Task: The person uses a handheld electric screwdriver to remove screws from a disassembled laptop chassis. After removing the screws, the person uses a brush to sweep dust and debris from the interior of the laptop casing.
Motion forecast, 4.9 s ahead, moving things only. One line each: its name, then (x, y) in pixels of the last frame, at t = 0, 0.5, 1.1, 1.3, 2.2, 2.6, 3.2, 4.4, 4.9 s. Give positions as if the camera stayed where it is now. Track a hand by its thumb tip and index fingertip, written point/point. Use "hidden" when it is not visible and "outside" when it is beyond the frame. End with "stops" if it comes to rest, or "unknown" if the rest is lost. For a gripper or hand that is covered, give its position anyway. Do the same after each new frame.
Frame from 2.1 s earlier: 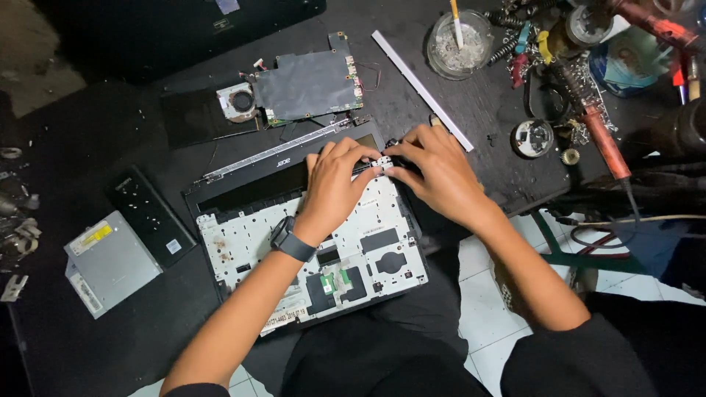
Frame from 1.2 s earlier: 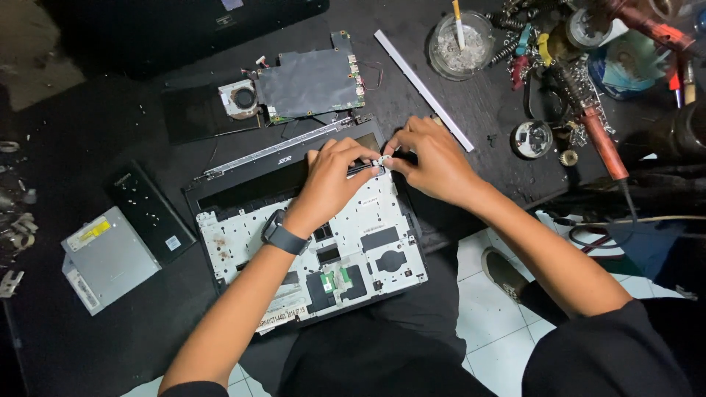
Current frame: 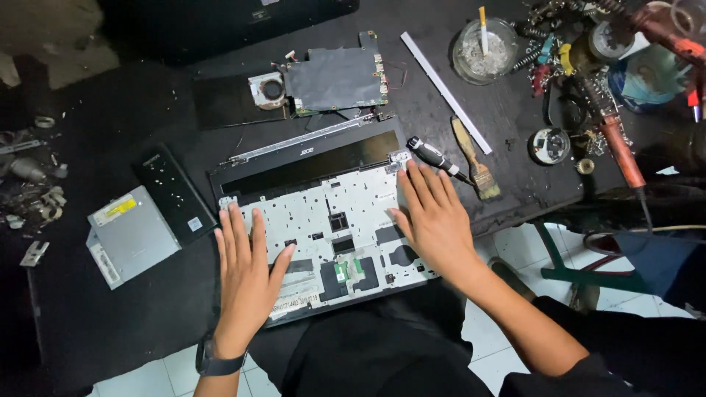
wooden-handled paintbrush: (474, 161) (474, 161) (474, 161) (474, 161) (474, 161) (474, 161) (474, 161) (366, 260) (347, 256)
left hand: (292, 251)/(256, 208) (239, 240)/(225, 214) (219, 206)/(218, 199) (218, 206)/(217, 197) (303, 244)/(289, 204) (304, 242)/(289, 204) (304, 243)/(289, 204) (296, 339)/(305, 341) (299, 310)/(317, 335)
right hand: (389, 210)/(401, 172) (387, 209)/(398, 175) (386, 208)/(394, 174) (385, 206)/(396, 174) (390, 196)/(397, 155) (393, 191)/(397, 162) (406, 183)/(406, 155) (363, 285)/(364, 276) (344, 261)/(345, 269)

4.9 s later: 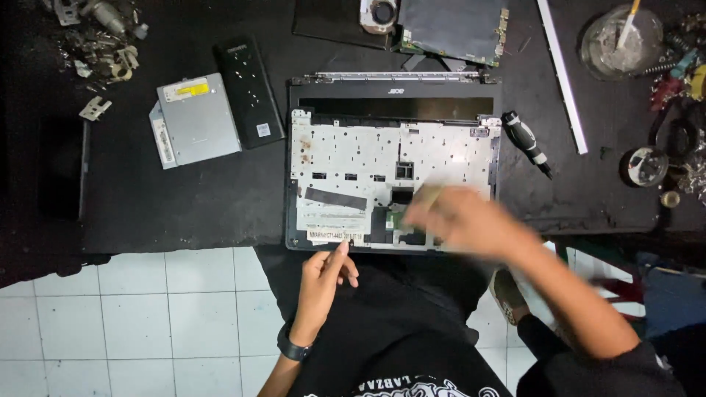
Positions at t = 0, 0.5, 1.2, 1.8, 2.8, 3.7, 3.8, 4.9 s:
wooden-handled paintbrush: (417, 210) (502, 158) (501, 178) (498, 214) (277, 107) (287, 243) (297, 259) (430, 210)
left hand: (345, 247)/(354, 276) (362, 252)/(376, 273) (375, 242)/(381, 284) (377, 242)/(402, 261) (369, 245)/(398, 261) (363, 255)/(365, 262) (364, 253)/(364, 264) (353, 243)/(373, 265)
right hand: (411, 214)/(404, 222) (471, 166)/(459, 171) (478, 175)/(486, 181) (481, 202)/(481, 221) (272, 116)/(284, 119) (295, 249)/(279, 238) (299, 263)/(286, 254) (414, 206)/(405, 223)

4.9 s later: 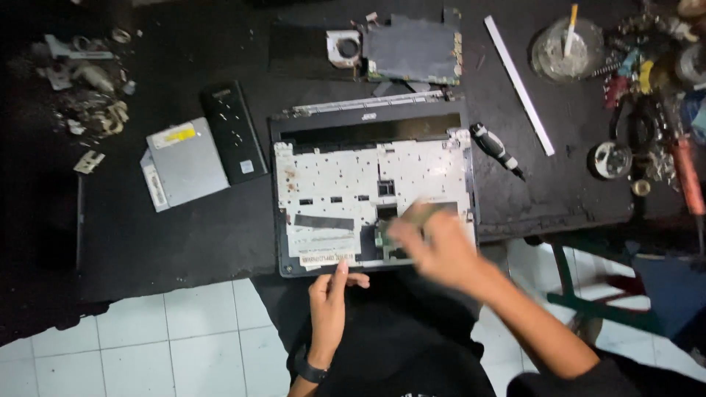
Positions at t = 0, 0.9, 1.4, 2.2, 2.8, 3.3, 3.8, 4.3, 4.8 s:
wooden-handled paintbrush: (408, 224) (358, 192) (463, 239) (460, 265) (430, 249) (434, 229) (488, 184) (426, 243) (459, 221)
right hand: (395, 222)/(390, 239) (349, 204)/(350, 194) (478, 243)/(464, 250) (448, 259)/(448, 265) (436, 248)/(425, 262) (447, 232)/(438, 247) (471, 174)/(475, 186) (429, 243)/(417, 241) (450, 215)/(453, 212)

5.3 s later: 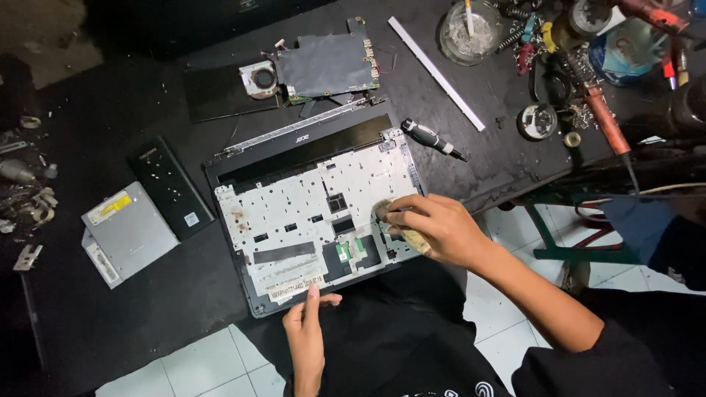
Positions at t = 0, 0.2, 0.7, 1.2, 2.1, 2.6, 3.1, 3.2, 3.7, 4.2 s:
wooden-handled paintbrush: (402, 226) (407, 222) (422, 218) (429, 217) (418, 219) (409, 225) (409, 224) (403, 225) (377, 179) (409, 169)
left hand: (314, 286)/(341, 302) (314, 286)/(340, 300) (315, 286)/(341, 301) (314, 286)/(341, 301) (312, 287)/(339, 301) (312, 287)/(339, 301) (313, 287)/(340, 301) (313, 286)/(340, 300) (366, 276)/(392, 289) (366, 269)/(394, 285)
right hand: (391, 233)/(393, 220) (395, 229)/(400, 219) (414, 221)/(413, 219) (421, 219)/(427, 214) (412, 226)/(413, 219) (412, 230)/(405, 224) (397, 230)/(403, 228) (403, 231)/(407, 225) (370, 197)/(375, 189) (399, 185)/(408, 177)

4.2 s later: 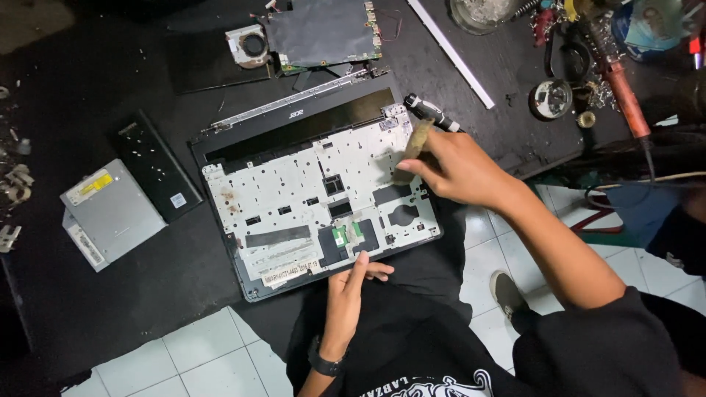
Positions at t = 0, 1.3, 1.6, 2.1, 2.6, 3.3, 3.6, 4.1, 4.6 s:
wooden-handled paintbrush: (413, 150) (376, 210) (414, 181) (408, 186) (358, 272) (328, 231) (321, 241) (406, 110) (423, 128)
left hand: (364, 255)/(393, 271) (367, 255)/(392, 275) (366, 253)/(393, 275) (365, 255)/(392, 276) (334, 271)/(345, 290) (318, 276)/(343, 286) (319, 274)/(342, 288) (318, 272)/(355, 280) (321, 269)/(357, 273)
right hand: (401, 167)/(411, 157) (360, 211)/(371, 211) (400, 170)/(411, 187) (389, 178)/(399, 191) (348, 278)/(355, 273) (324, 238)/(318, 241) (317, 262)/(320, 248) (404, 107)/(424, 111) (409, 131)/(414, 134)

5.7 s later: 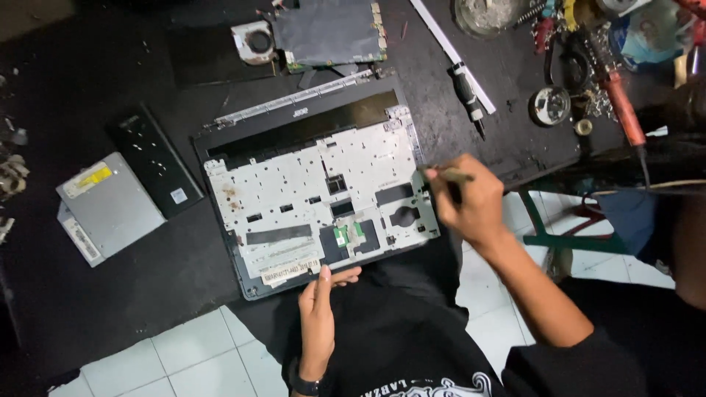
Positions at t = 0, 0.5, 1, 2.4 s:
wooden-handled paintbrush: (443, 176) (430, 146) (372, 130) (277, 296)
left hand: (324, 268)/(359, 273) (324, 269)/(359, 272) (322, 272)/(356, 277) (330, 280)/(333, 295)
right hand: (432, 173)/(436, 179) (415, 143)/(421, 154) (386, 140)/(380, 145) (289, 296)/(261, 295)

